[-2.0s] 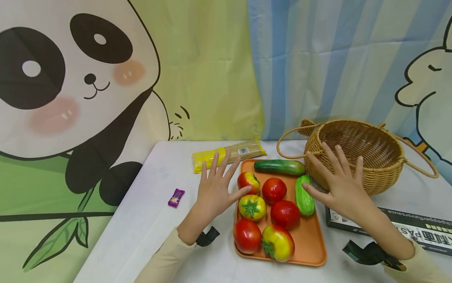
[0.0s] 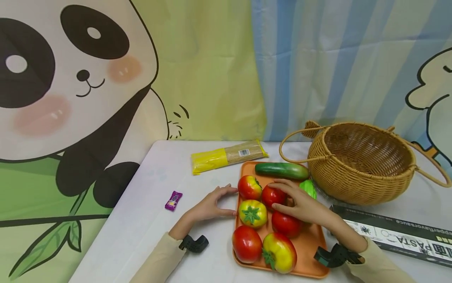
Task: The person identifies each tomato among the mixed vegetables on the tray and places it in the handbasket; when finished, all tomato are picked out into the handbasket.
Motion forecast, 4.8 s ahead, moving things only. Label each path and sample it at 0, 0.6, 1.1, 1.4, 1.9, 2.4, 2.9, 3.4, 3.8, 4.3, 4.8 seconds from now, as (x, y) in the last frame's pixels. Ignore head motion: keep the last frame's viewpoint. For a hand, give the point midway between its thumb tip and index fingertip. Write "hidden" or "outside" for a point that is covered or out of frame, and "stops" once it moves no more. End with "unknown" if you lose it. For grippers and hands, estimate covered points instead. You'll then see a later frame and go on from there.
small red tomato: (274, 197) (275, 197) (277, 194) (278, 193) (280, 190) (286, 186) (297, 177) (309, 168) (320, 160) (331, 151) (344, 146)
right hand: (269, 196) (269, 196) (272, 194) (273, 193) (275, 191) (281, 187) (293, 179) (307, 169) (320, 162) (332, 152) (344, 145)

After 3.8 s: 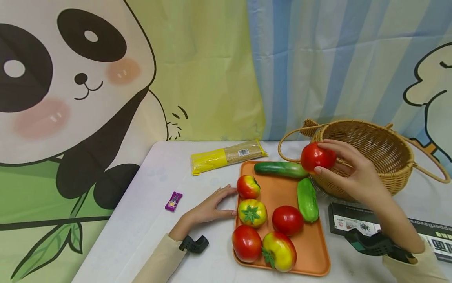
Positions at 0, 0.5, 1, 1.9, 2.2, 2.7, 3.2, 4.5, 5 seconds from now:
small red tomato: (318, 158) (329, 149) (342, 144) (348, 144) (345, 144) (344, 152) (343, 155) hidden hidden
right hand: (318, 160) (330, 150) (342, 143) (348, 140) (343, 140) (340, 149) (338, 151) (344, 144) (344, 145)

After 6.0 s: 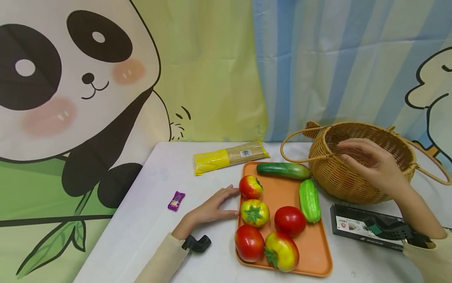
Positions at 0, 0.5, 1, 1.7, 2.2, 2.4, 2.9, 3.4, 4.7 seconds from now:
red tomato with yellow top: (290, 221) (290, 221) (290, 221) (290, 221) (290, 221) (290, 221) (291, 222) (291, 223) (293, 211)
right hand: (342, 155) (329, 165) (312, 182) (296, 200) (290, 213) (288, 218) (285, 224) (285, 226) (288, 214)

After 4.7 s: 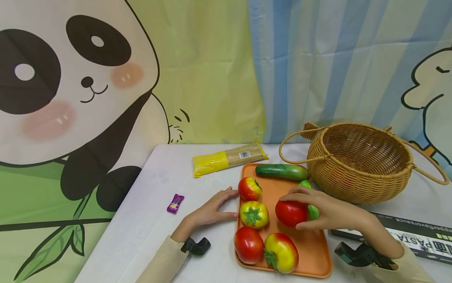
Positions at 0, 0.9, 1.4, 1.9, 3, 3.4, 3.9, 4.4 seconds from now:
red tomato with yellow top: (292, 212) (308, 187) (317, 174) (325, 161) (340, 141) (342, 141) (340, 144) (338, 148)
right hand: (287, 215) (305, 192) (315, 180) (325, 165) (339, 142) (340, 141) (338, 144) (335, 146)

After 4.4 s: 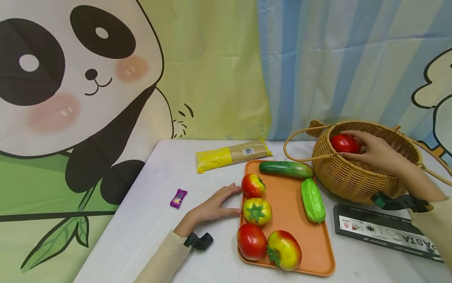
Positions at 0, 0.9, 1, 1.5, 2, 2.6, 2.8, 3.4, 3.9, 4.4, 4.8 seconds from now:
red tomato with yellow top: (345, 146) (362, 155) stops
right hand: (342, 145) (340, 146) (340, 146) (341, 145) (342, 148) (350, 150) (350, 153) (345, 161) (334, 168) (312, 188) (303, 200)

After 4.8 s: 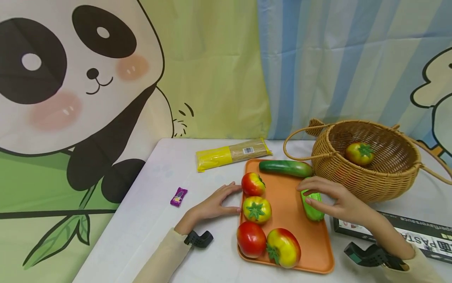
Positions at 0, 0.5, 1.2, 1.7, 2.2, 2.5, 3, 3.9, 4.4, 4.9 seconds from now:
large yellow-red tomato: (284, 248) (284, 248) (284, 248) (284, 250) (284, 250) (286, 248) (289, 242) (294, 219) (304, 195) (316, 187)
right hand: (302, 198) (291, 218) (282, 247) (281, 252) (283, 252) (284, 250) (288, 244) (293, 219) (302, 199) (315, 190)

